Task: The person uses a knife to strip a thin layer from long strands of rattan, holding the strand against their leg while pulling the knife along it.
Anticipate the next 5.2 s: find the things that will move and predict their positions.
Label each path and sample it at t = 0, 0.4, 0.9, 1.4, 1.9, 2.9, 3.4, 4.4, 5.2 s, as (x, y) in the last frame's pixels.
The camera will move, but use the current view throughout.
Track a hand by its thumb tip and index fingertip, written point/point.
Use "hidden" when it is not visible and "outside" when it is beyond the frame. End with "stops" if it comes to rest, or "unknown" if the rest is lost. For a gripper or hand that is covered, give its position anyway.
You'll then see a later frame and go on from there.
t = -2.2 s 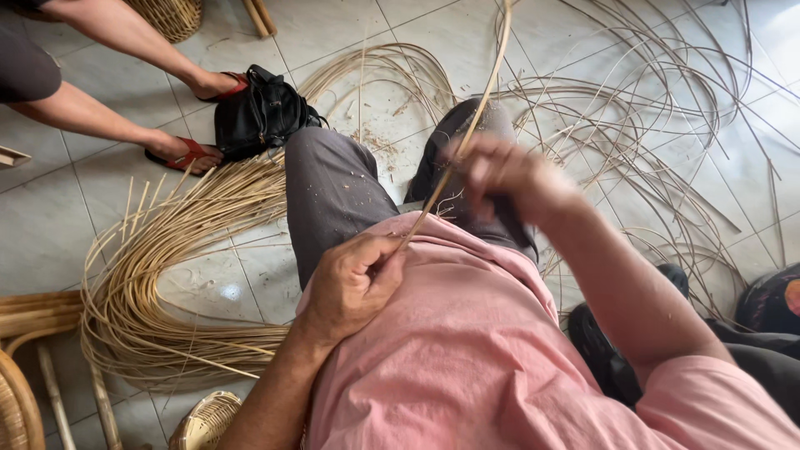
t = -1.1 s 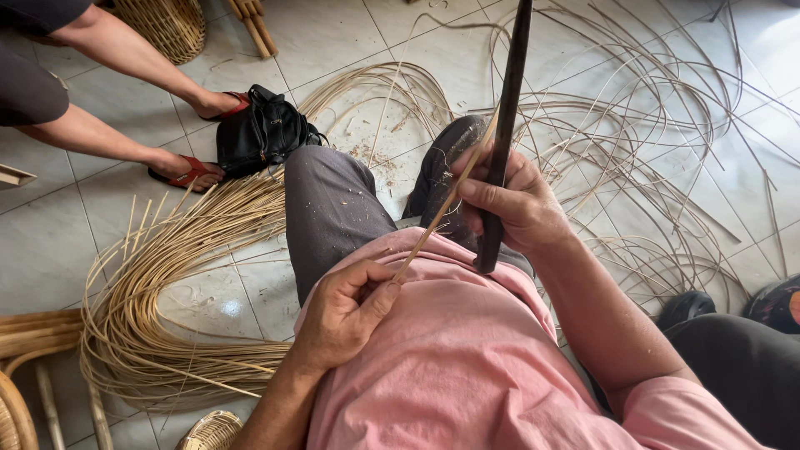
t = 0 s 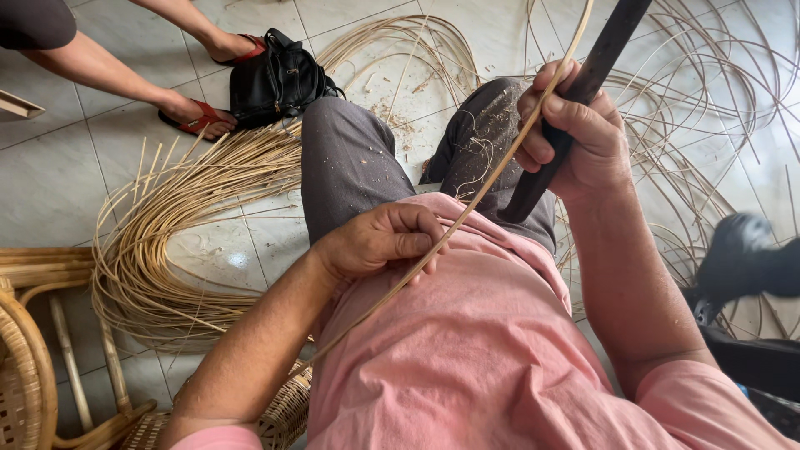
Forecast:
long knife with black handle: (591, 77) (623, 73) (591, 63) (470, 194) (551, 132) (605, 13) (518, 74) (419, 141) (481, 112)
long single rattan strand: (491, 179) (507, 168) (516, 124) (503, 129) (499, 137) (511, 105) (503, 75) (454, 122) (469, 115)
left hand: (433, 242)/(440, 247) (399, 221)/(401, 238) (471, 177)/(489, 178) (473, 183)/(470, 194) (440, 206)/(437, 215) (410, 220)/(429, 206) (471, 136)/(490, 132) (434, 156)/(438, 171) (455, 156)/(476, 139)
right hand: (547, 105)/(543, 85) (570, 95)/(568, 76) (537, 101)/(532, 80) (489, 189)/(454, 156) (540, 126)/(511, 106) (542, 69)/(555, 23) (497, 104)/(488, 76) (444, 165)/(443, 117) (466, 137)/(488, 140)

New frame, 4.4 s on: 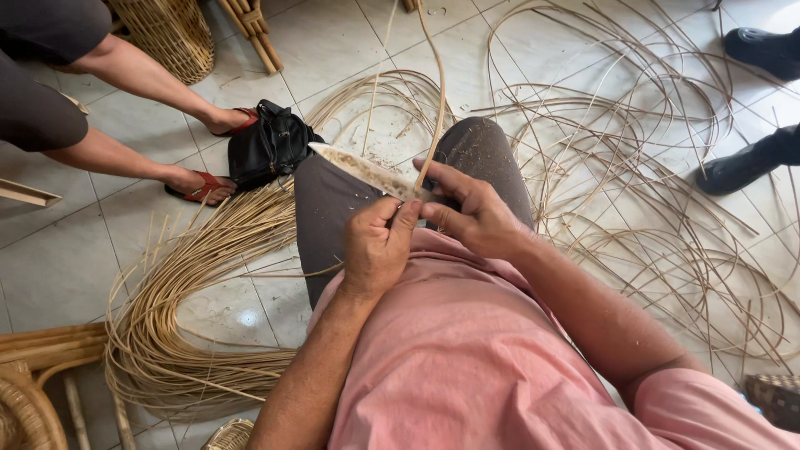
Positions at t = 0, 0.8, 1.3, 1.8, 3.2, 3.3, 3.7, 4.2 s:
long knife with black handle: (398, 189) (447, 157) (513, 128) (480, 211) (503, 126) (480, 197) (424, 232) (507, 126)
long single rattan strand: (425, 169) (436, 162) (447, 159) (442, 192) (457, 167) (459, 158) (462, 168) (463, 170)
left hand: (411, 201)/(417, 213) (426, 199)/(443, 182) (413, 209)/(433, 187) (421, 223)/(437, 205) (424, 212)/(437, 219) (426, 210)/(439, 208) (415, 229)/(428, 222) (390, 269)/(404, 250)
right hand: (422, 206)/(416, 165) (437, 180)/(458, 180) (501, 128)/(498, 126) (473, 187)/(455, 158) (502, 131)/(478, 97) (478, 178)/(451, 149) (451, 224)/(427, 189) (510, 134)/(484, 104)

